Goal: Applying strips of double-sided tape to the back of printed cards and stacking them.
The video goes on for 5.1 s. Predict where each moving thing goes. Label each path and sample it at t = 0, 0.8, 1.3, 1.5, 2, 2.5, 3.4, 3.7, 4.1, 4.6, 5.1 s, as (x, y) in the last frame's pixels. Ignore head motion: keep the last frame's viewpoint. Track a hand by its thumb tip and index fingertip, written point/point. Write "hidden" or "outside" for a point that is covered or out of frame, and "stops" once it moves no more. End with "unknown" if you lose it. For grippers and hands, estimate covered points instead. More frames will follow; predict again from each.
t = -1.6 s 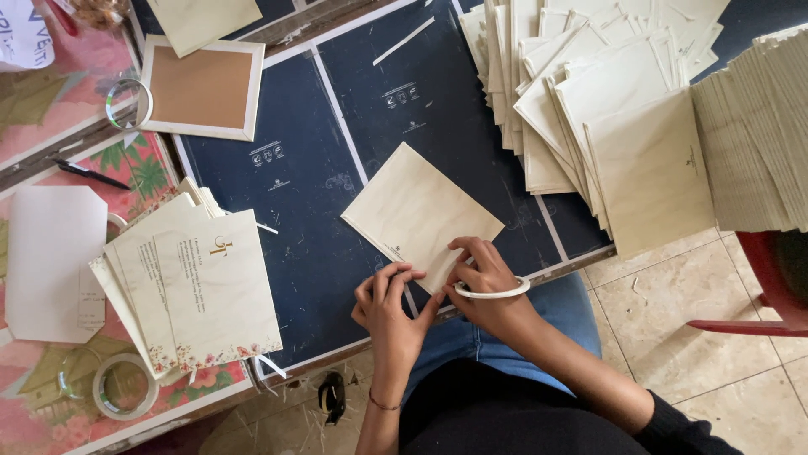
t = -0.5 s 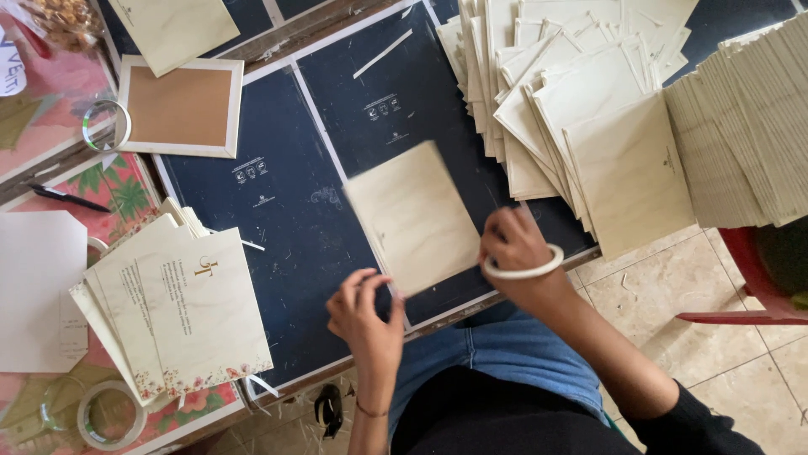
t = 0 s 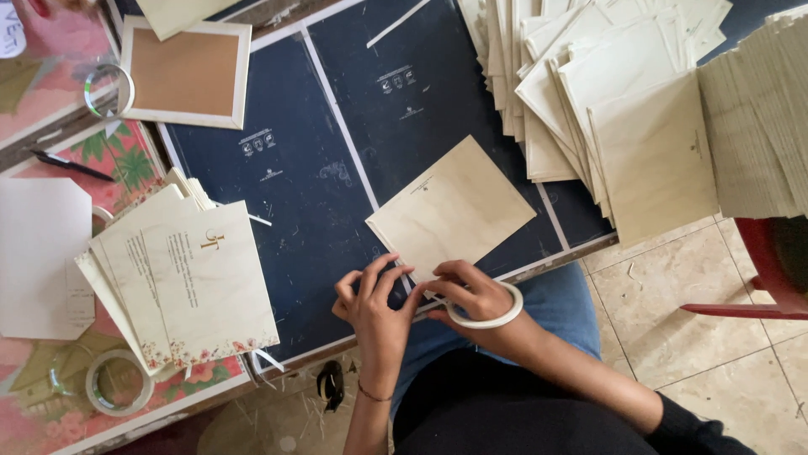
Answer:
thin white double-sided tape roll: (485, 307) (520, 269) (578, 225) (564, 240) (507, 283) (531, 300) (552, 282) (598, 285) (723, 208) (596, 266) (500, 304)
cream printed card: (451, 215) (450, 215) (448, 219) (439, 223) (392, 239) (394, 239) (419, 271) (476, 250) (625, 100) (607, 107) (607, 107)
cream printed card: (211, 282) (211, 282) (211, 282) (211, 282) (211, 282) (211, 282) (211, 282) (211, 282) (218, 285) (428, 218) (445, 219)
left hand: (424, 281)/(413, 273) (435, 289)/(415, 276) (433, 292)/(415, 278) (416, 292)/(399, 277) (458, 269)/(453, 242) (467, 268)/(449, 243) (442, 305)/(468, 283) (495, 348)/(486, 283) (273, 294)/(231, 276) (390, 262)/(343, 237) (419, 292)/(415, 293)
right hand: (430, 312)/(422, 285) (466, 264)/(472, 261) (536, 207)/(538, 209) (521, 228)/(526, 231) (464, 271)/(468, 270) (485, 275)/(489, 280) (499, 269)/(501, 247) (538, 264)/(558, 237) (648, 164)/(707, 123) (534, 229)/(533, 216) (444, 301)/(450, 296)

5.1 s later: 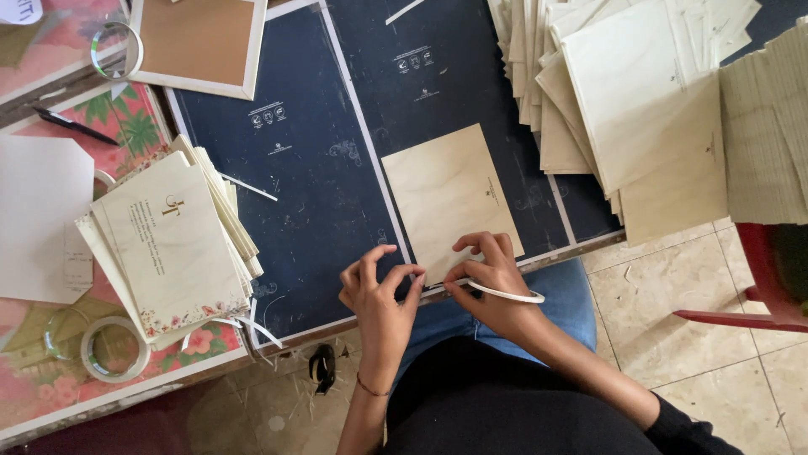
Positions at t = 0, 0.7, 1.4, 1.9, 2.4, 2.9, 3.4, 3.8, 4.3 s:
thin white double-sided tape roll: (502, 292) (556, 277) (544, 284) (485, 302) (487, 270) (519, 249) (577, 199) (552, 247) (490, 293)
cream printed card: (452, 205) (449, 203) (466, 197) (446, 195) (446, 198) (446, 197) (443, 197) (450, 199) (430, 193)
left hand: (422, 275)/(418, 276) (429, 283)/(415, 277) (426, 253)/(410, 240) (420, 259)/(408, 258) (426, 277)/(408, 260) (429, 272)/(407, 259) (426, 275)/(407, 259) (402, 247)/(379, 227) (425, 253)/(415, 253)
right hand: (447, 286)/(453, 282) (500, 257)/(512, 254) (494, 266)/(506, 271) (430, 291)/(423, 266) (439, 265)/(448, 263) (466, 242)/(472, 238) (530, 190)/(541, 189) (516, 247)/(521, 243) (435, 293)/(434, 261)

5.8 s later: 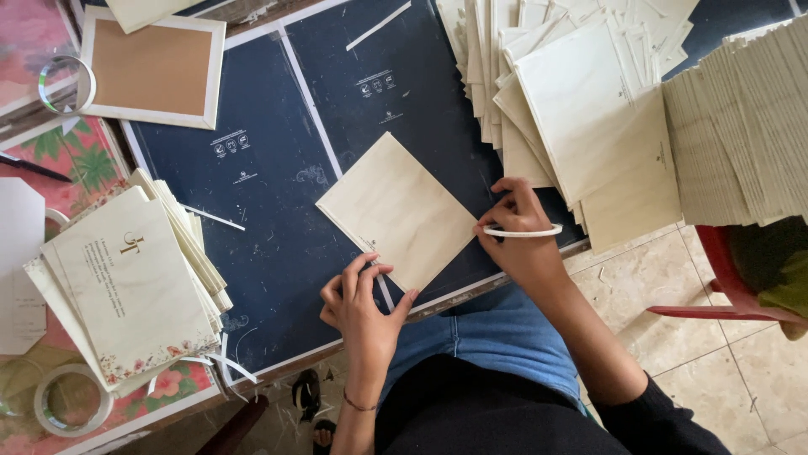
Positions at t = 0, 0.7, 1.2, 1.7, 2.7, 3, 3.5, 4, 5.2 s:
thin white double-sided tape roll: (523, 231) (459, 313) (461, 291) (480, 271) (502, 266) (511, 272) (532, 304) (548, 317) (514, 298)
cream printed card: (398, 214) (427, 217) (426, 218) (425, 217) (391, 223) (389, 224) (391, 223) (436, 276) (598, 136)
cream printed card: (129, 288) (129, 288) (129, 288) (129, 288) (129, 288) (129, 288) (129, 288) (129, 288) (412, 215)
left hand: (416, 295)/(390, 274) (404, 290)/(391, 282) (410, 291)/(390, 281) (409, 296)/(387, 283) (365, 280)/(349, 274) (451, 255)/(442, 240) (463, 252)/(437, 226) (446, 321)/(429, 261) (403, 263)/(365, 231)
right hand: (480, 228)/(488, 225) (411, 310)/(411, 291) (416, 284)/(421, 283) (432, 270)/(436, 267) (463, 252)/(467, 257) (466, 257)/(468, 254) (480, 282)/(484, 284) (493, 298)/(509, 287) (454, 280)/(453, 270)

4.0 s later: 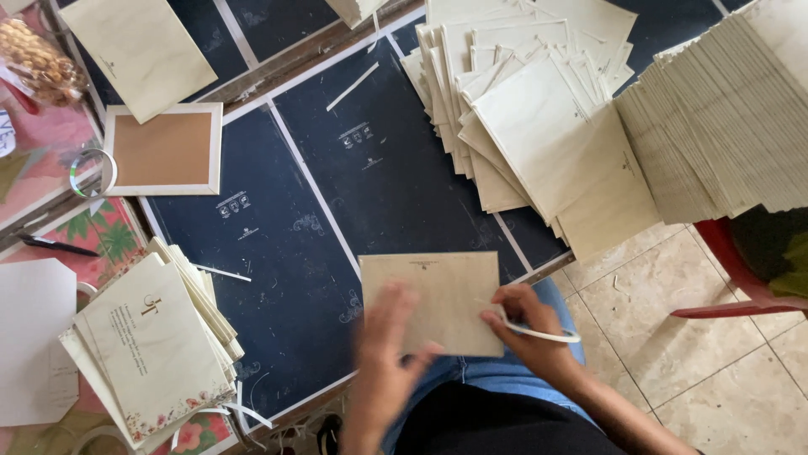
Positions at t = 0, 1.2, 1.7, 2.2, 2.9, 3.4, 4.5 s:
thin white double-sided tape roll: (539, 330) (500, 315) (468, 320) (519, 280) (490, 311) (465, 325) (530, 224)
cream printed card: (432, 303) (558, 155) stops
cream printed card: (150, 344) (397, 248) (404, 246) (398, 246) (416, 240) stops
left hand: (439, 344)/(415, 289) (396, 294)/(356, 269) (399, 318)/(392, 313) (407, 322)/(389, 311) (410, 297)/(391, 291) (400, 311)/(384, 306) (409, 314)/(390, 308)
right hand: (485, 318)/(499, 305) (444, 305)/(440, 295) (417, 321)/(421, 316) (468, 275)/(474, 270) (453, 302)/(455, 301) (418, 319)/(416, 310) (484, 224)/(492, 222)

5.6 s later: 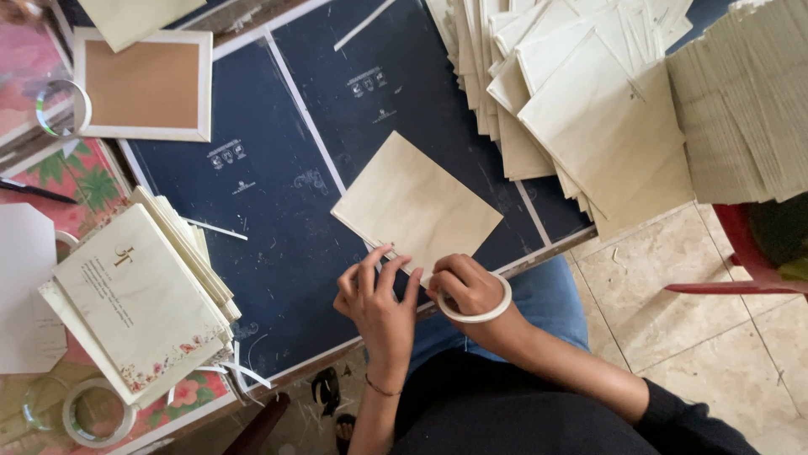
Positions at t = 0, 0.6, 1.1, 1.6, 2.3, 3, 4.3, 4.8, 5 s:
thin white double-sided tape roll: (473, 298) (489, 291) (525, 255) (536, 236) (476, 306) (486, 268) (511, 272) (530, 290) (555, 315)
cream printed card: (417, 211) (413, 210) (411, 211) (410, 208) (420, 211) (420, 211) (394, 226) stops
left hand: (416, 267)/(406, 263) (426, 289)/(404, 267) (432, 291)/(405, 268) (428, 288)/(401, 267) (411, 287)/(392, 273) (417, 288)/(394, 276) (452, 260)/(444, 245) (464, 262)/(440, 241) (464, 257)/(433, 215)
right hand: (431, 289)/(438, 288) (440, 280)/(447, 278) (470, 251)/(479, 247) (491, 227)/(500, 226) (426, 299)/(421, 286) (433, 270)/(437, 264) (465, 261)/(465, 258) (481, 270)/(486, 270) (492, 289)/(496, 288)

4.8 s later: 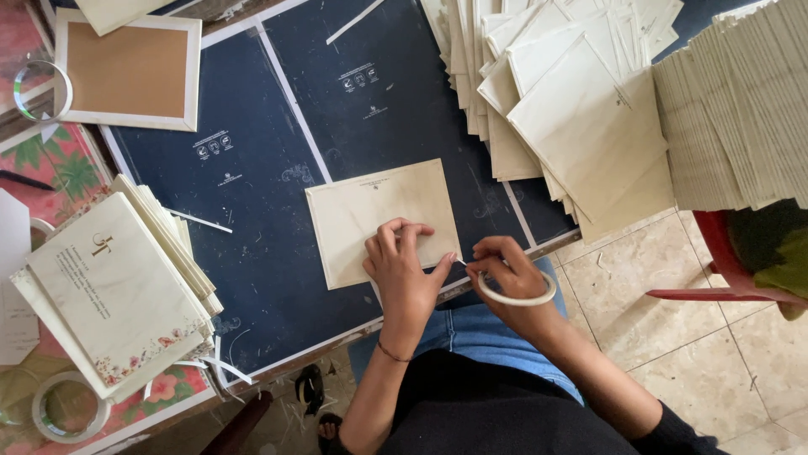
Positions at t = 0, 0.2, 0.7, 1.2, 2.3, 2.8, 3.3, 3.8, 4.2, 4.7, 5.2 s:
thin white double-sided tape roll: (516, 288) (540, 313) (594, 272) (700, 217) (469, 302) (486, 296) (538, 263) (476, 300) (459, 309) (455, 277) (537, 214)
cream printed card: (383, 224) (383, 223) (462, 201) (572, 115) stops
cream printed card: (117, 287) (117, 287) (117, 287) (206, 257) (412, 217) (408, 215) (411, 217) (416, 207) (407, 212) stops
left hand: (452, 259)/(429, 238) (453, 254)/(423, 211) (278, 270)/(218, 250) (185, 331)/(181, 315) (395, 296)/(387, 292) (404, 298)/(387, 290) (405, 300)/(388, 290) (417, 280)/(393, 267) (393, 284)/(372, 271) (406, 293)/(375, 271) (401, 290)/(374, 272)
right hand: (469, 268)/(473, 268) (479, 287)/(483, 286) (542, 241)/(573, 225) (655, 165)/(714, 153) (414, 304)/(420, 297) (431, 283)/(436, 279) (488, 251)/(495, 250) (428, 291)/(437, 293) (410, 301)/(405, 287) (412, 281)/(419, 277) (483, 206)/(492, 204)

